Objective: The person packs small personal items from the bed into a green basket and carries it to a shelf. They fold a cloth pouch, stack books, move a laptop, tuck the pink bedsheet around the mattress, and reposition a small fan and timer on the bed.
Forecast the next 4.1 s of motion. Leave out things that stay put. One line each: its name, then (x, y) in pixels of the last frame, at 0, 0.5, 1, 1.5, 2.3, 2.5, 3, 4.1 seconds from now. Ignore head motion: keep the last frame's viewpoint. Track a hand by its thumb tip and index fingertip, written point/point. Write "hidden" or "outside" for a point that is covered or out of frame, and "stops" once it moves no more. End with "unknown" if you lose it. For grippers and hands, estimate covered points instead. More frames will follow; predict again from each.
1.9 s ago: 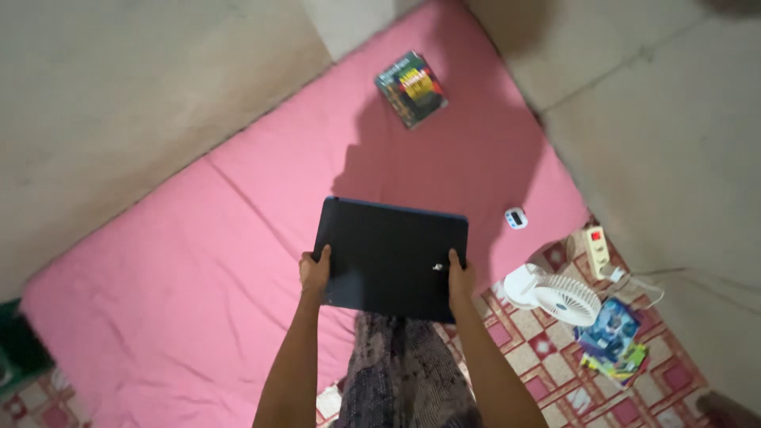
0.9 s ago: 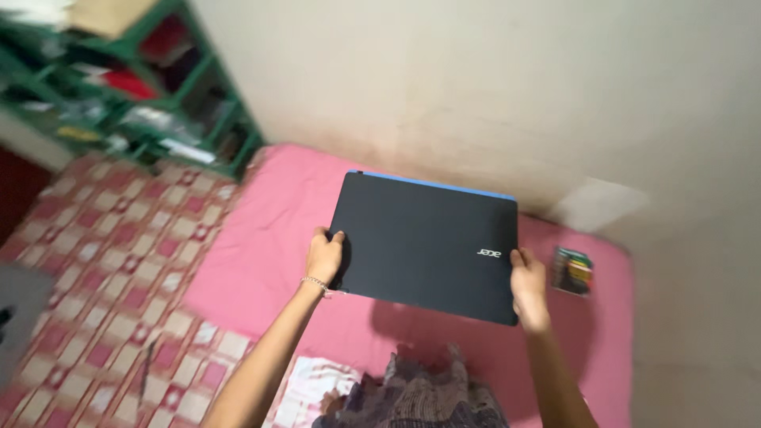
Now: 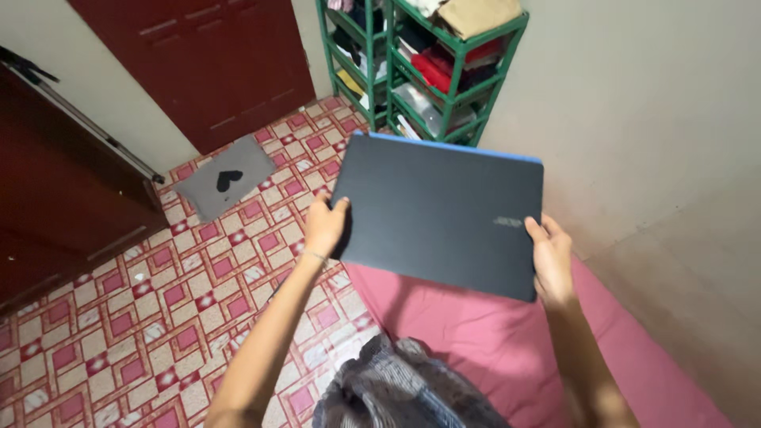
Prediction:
black Acer laptop: (438, 214) (390, 151) (352, 101) (385, 61) (438, 7) (442, 7) (440, 12) outside
left hand: (345, 202)/(331, 200) (310, 158)/(304, 160) (300, 110)/(293, 116) (341, 80)/(338, 87) (412, 31)/(407, 45) (424, 27)/(421, 43) (416, 48)/(412, 49) (446, 84)/(461, 59)
right hand: (529, 224)/(522, 218) (478, 163)/(475, 159) (442, 137)/(442, 134) (475, 121)/(473, 128) (501, 100)/(508, 108) (501, 102)/(510, 111) (496, 105)/(510, 117) (466, 86)/(489, 75)

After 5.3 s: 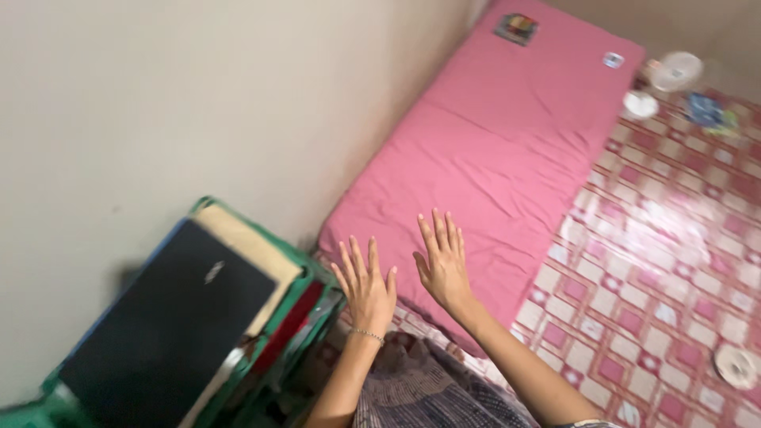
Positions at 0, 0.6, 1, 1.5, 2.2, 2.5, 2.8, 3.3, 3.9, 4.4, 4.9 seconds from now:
left hand: (395, 270)/(371, 239) (492, 273)/(482, 235) (526, 278)/(525, 239) (580, 258)/(582, 219) (606, 195)/(613, 157) (609, 165)/(610, 125) (597, 152)/(593, 117) (603, 107)/(593, 69) (588, 77)/(567, 52) (578, 64)/(554, 48) (541, 56)/(506, 68)
right hand: (417, 255)/(422, 218) (534, 278)/(562, 246) (578, 299)/(617, 276) (637, 274)/(683, 250) (664, 201)/(698, 168) (696, 147)/(723, 108) (686, 113)/(706, 75) (667, 71)/(681, 33) (624, 42)/(631, 7) (593, 30)/(592, 1) (538, 54)/(540, 30)

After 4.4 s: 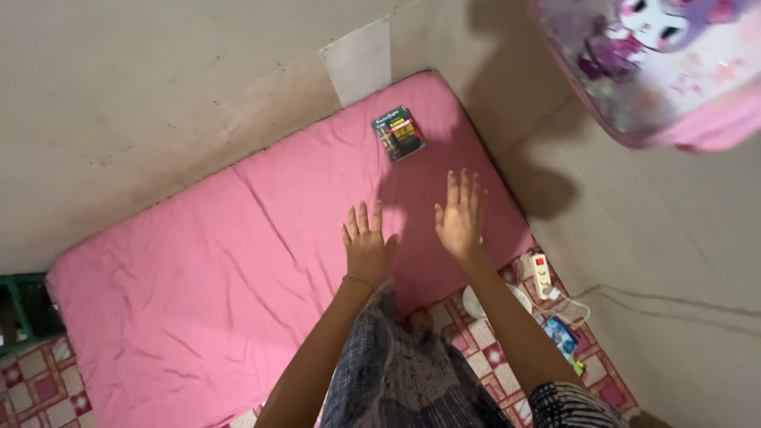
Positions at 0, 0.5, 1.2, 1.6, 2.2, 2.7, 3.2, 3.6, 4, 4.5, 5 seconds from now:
small Kamus Lengkap dictionary: (404, 132) (404, 132) (401, 127) (401, 129) (423, 156) (474, 182) (529, 238) (544, 271) (571, 358) (563, 414) (525, 402)
teal Practical English textbook: (394, 136) (394, 136) (388, 128) (389, 130) (411, 151) (467, 174) (531, 231) (546, 265) (578, 357) (570, 418) (530, 403)
left hand: (396, 238)/(376, 205) (411, 183)/(381, 168) (409, 142)/(379, 131) (409, 140)/(375, 135) (417, 157)/(397, 142) (461, 177)/(462, 159) (513, 224)/(527, 211) (528, 251)/(548, 237) (563, 330)/(588, 323) (554, 365)/(581, 356) (533, 324)/(556, 327)
right hand: (438, 206)/(453, 173) (418, 175)/(432, 149) (407, 135)/(423, 116) (404, 147)/(418, 130) (425, 169)/(433, 163) (483, 191)/(488, 188) (534, 251)/(553, 252) (549, 283)/(568, 284) (570, 369)/(589, 376) (558, 420)/(564, 427) (524, 405)/(526, 407)

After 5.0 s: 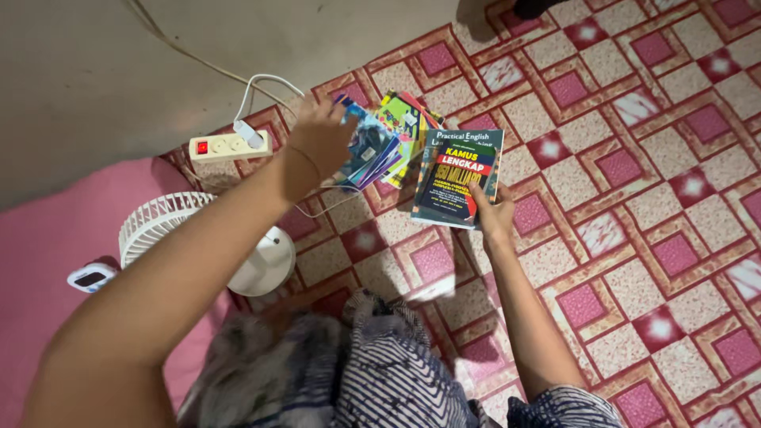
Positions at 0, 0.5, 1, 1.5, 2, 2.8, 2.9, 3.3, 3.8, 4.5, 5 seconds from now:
small Kamus Lengkap dictionary: (459, 181) (473, 203) stops
teal Practical English textbook: (454, 175) (470, 195) (467, 189) stops
stack of blue illustrated notebooks: (360, 145) (360, 145) (352, 146) (346, 136) (362, 156) (385, 139) (395, 133) (396, 136) (385, 152) (379, 132) (386, 143)
stack of green and yellow notebooks: (407, 133) (407, 133) (407, 133) (407, 133) (407, 133) (407, 133) (407, 133) (407, 133) (407, 121) (388, 115) (392, 138)
left hand: (347, 153)/(350, 120) (400, 182)/(382, 137) (363, 170)/(319, 152) (367, 172)/(322, 154) (355, 164)/(336, 155) (382, 151)/(358, 123) (392, 142)/(376, 121) (398, 136)/(381, 111) (382, 149)/(357, 132) (365, 137)/(359, 117) (371, 156)/(349, 138)
right hand: (472, 179)/(479, 177) (482, 203)/(495, 196) (478, 189)/(505, 166) (369, 157)/(389, 120) (382, 176)/(404, 162) (411, 164)/(419, 157) (417, 157)/(426, 149) (411, 162)/(429, 157) (415, 153)/(431, 151) (418, 148)/(443, 127) (417, 157)/(443, 139)

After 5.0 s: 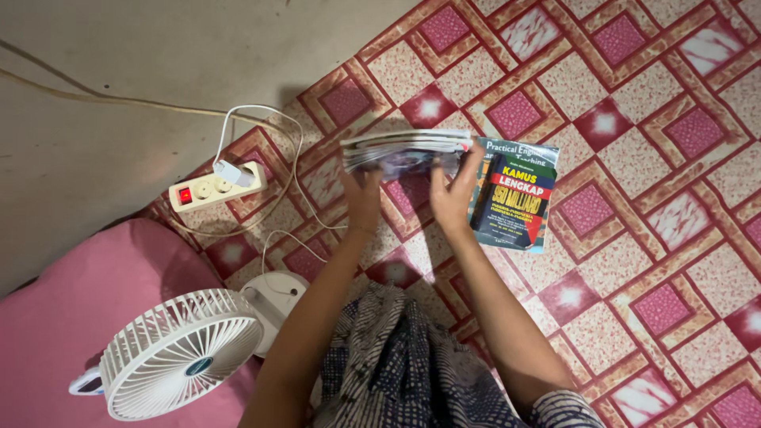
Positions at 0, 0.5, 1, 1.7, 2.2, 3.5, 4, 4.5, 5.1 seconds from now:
small Kamus Lengkap dictionary: (514, 201) (514, 201) (514, 201) (506, 201) (501, 198) (540, 204) (608, 199) (500, 198) (495, 209)
teal Practical English textbook: (512, 191) (512, 191) (512, 191) (499, 190) (496, 188) (521, 174) hidden hidden hidden
stack of blue illustrated notebooks: (407, 158) (417, 168) (403, 170) (401, 177) (406, 173) (453, 173) (498, 190) (503, 152) (494, 160)
stack of green and yellow notebooks: (407, 139) (419, 150) hidden hidden hidden (450, 110) (497, 132) (497, 135) (494, 148)
left hand: (381, 156)/(351, 136) (403, 165)/(395, 151) (393, 161)/(381, 146) (395, 169)/(349, 138) (399, 172)/(371, 136) (435, 174)/(428, 136) (488, 183)/(472, 151) (480, 170)/(465, 162) (494, 192)/(472, 175)
right hand: (435, 150)/(465, 125) (444, 161)/(472, 131) (484, 152)/(512, 123) (511, 180)/(524, 190) (508, 175)/(544, 181) (555, 183)/(579, 181) (637, 183)/(648, 175) (512, 166)/(534, 150) (503, 190)/(521, 188)

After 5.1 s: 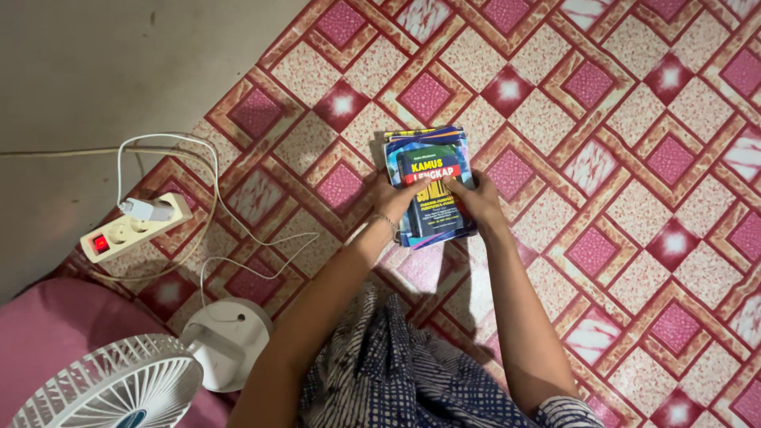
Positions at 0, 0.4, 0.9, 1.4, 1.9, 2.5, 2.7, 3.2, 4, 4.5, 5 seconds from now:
small Kamus Lengkap dictionary: (433, 190) (435, 174) (416, 175) (415, 170) (400, 158) (408, 153) (404, 162) (357, 248) hidden hidden hidden
teal Practical English textbook: hidden (443, 101) (430, 137) (427, 136) hidden hidden hidden hidden hidden hidden hidden
stack of blue illustrated notebooks: (426, 144) (439, 131) (430, 158) (430, 155) (415, 101) (412, 74) (410, 58) (325, 13) hidden hidden hidden
stack of green and yellow notebooks: (419, 132) (442, 112) (431, 149) (430, 147) (394, 70) (386, 35) (370, 12) outside hidden hidden hidden
left hand: (431, 174)/(409, 162) (429, 169)/(402, 139) (424, 184)/(395, 143) (418, 177)/(390, 139) (402, 134)/(395, 130) (392, 112)/(372, 124) (382, 117)/(358, 133) (230, 162)/(235, 145) unknown
right hand: (439, 171)/(458, 165) (448, 166)/(471, 132) (419, 188)/(464, 136) (416, 177)/(449, 139) (420, 138)/(446, 127) (430, 123)/(460, 105) (438, 125)/(470, 101) (426, 172)/(464, 127) unknown

